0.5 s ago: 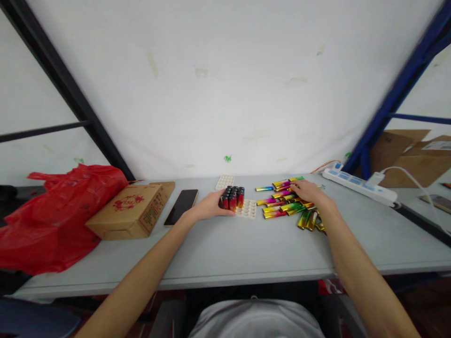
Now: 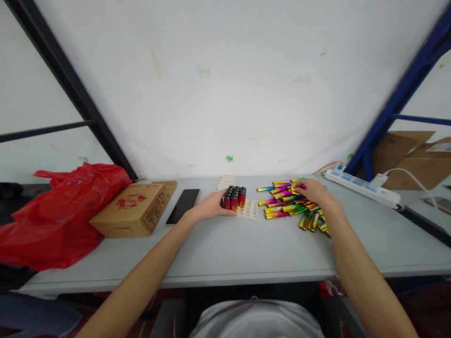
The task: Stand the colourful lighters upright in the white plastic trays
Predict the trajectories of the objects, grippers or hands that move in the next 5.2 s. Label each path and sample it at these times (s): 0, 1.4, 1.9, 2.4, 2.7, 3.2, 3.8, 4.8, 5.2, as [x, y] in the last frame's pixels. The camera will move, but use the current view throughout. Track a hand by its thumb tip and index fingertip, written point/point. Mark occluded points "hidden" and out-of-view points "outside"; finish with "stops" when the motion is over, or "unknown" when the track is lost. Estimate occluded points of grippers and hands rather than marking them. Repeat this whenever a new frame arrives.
red and gold lighter: [300, 188] [263, 194] [260, 198] [258, 195] [249, 202] [244, 203] stops
right hand: [296, 188]/[294, 188] [259, 181]/[262, 199] [256, 189]/[262, 202] [256, 184]/[252, 197] [248, 194]/[249, 197] [245, 199]/[248, 200] [241, 200]/[246, 201] [277, 196]/[271, 194] [274, 185]/[276, 182]

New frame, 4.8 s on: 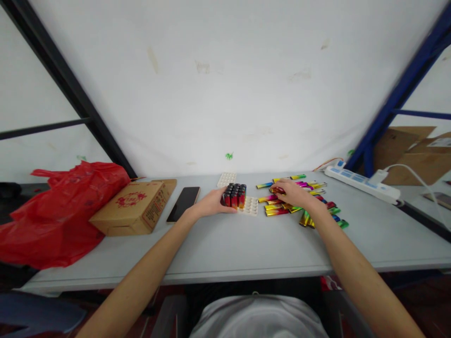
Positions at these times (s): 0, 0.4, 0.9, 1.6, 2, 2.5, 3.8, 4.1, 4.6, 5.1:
magenta and gold lighter: [278, 190] [281, 181] [260, 178] [260, 186] [262, 191] [262, 191] [239, 202] [238, 201] [237, 204] [237, 204]
right hand: [277, 193]/[271, 192] [274, 182]/[276, 179] [263, 180]/[265, 180] [253, 185]/[255, 194] [252, 188]/[264, 199] [253, 188]/[262, 197] [239, 205]/[242, 205] [239, 206]/[249, 209] [275, 184]/[274, 182] [271, 187]/[266, 181]

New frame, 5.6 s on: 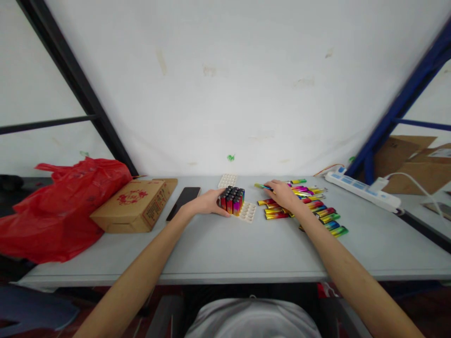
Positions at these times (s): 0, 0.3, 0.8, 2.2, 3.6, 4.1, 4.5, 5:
blue and gold lighter: [263, 186] [266, 184] [260, 189] [251, 195] stops
magenta and gold lighter: [267, 202] [267, 202] hidden hidden [267, 198] [266, 189] [263, 189] [263, 195]
right hand: [266, 188]/[263, 187] [261, 183]/[261, 183] [253, 186]/[254, 195] [250, 194]/[255, 200] [264, 197]/[265, 196] [261, 183]/[265, 191] [257, 184]/[261, 196] [254, 192]/[265, 203]

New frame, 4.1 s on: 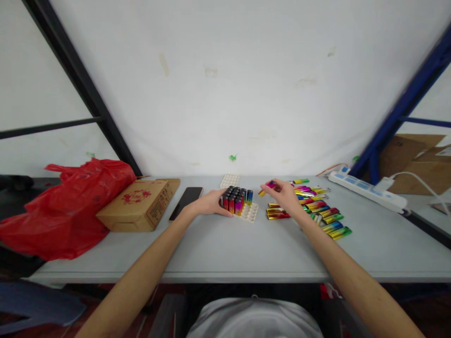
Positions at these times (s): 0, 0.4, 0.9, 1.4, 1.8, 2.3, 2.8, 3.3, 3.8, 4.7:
magenta and gold lighter: [268, 189] [265, 188] [265, 195] [262, 190] [255, 196] [251, 200] stops
red and gold lighter: hidden hidden hidden hidden hidden hidden [276, 210] [275, 202] [275, 192] [261, 188]
right hand: [263, 183]/[267, 191] [258, 184]/[263, 196] [256, 192]/[266, 203] [255, 189]/[258, 196] [254, 192]/[256, 198] [250, 198]/[253, 201] [268, 193]/[270, 199] [270, 209]/[267, 204] [263, 190]/[274, 199] [256, 192]/[256, 187]

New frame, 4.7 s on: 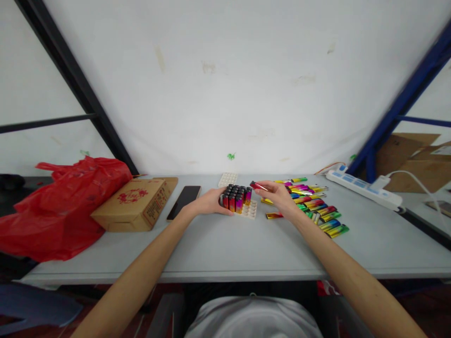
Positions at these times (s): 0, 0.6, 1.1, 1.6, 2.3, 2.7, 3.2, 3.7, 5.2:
red and gold lighter: [260, 187] [262, 194] [260, 197] [262, 191] [252, 201] [248, 201] stops
red and gold lighter: [275, 216] [275, 216] [275, 216] [275, 216] [275, 216] [275, 216] [275, 216] [274, 211] [265, 194]
right hand: [254, 191]/[254, 185] [258, 181]/[266, 202] [256, 185]/[262, 201] [261, 181]/[253, 192] [247, 196]/[254, 198] [245, 199]/[251, 200] [267, 198]/[268, 202] [269, 219]/[266, 213] [252, 190]/[266, 201]

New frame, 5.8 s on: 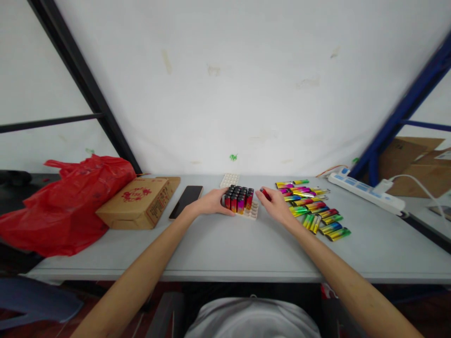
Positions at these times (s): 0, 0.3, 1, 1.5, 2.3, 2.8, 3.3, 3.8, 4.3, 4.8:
red and gold lighter: [266, 194] [264, 192] [251, 205] [248, 204] [248, 204] [248, 204] [248, 204] [248, 204] [248, 204] hidden
silver and gold lighter: [269, 202] [269, 202] [269, 202] [269, 202] [273, 189] [267, 188] [267, 192] [268, 193] [262, 199] [254, 204]
right hand: [255, 191]/[264, 202] [255, 192]/[257, 198] [247, 205]/[253, 209] [265, 196]/[267, 200] [265, 188]/[271, 188] [264, 183]/[263, 188] [257, 188]/[271, 202] [258, 188]/[269, 202] [256, 192]/[259, 198] [249, 205]/[253, 202]

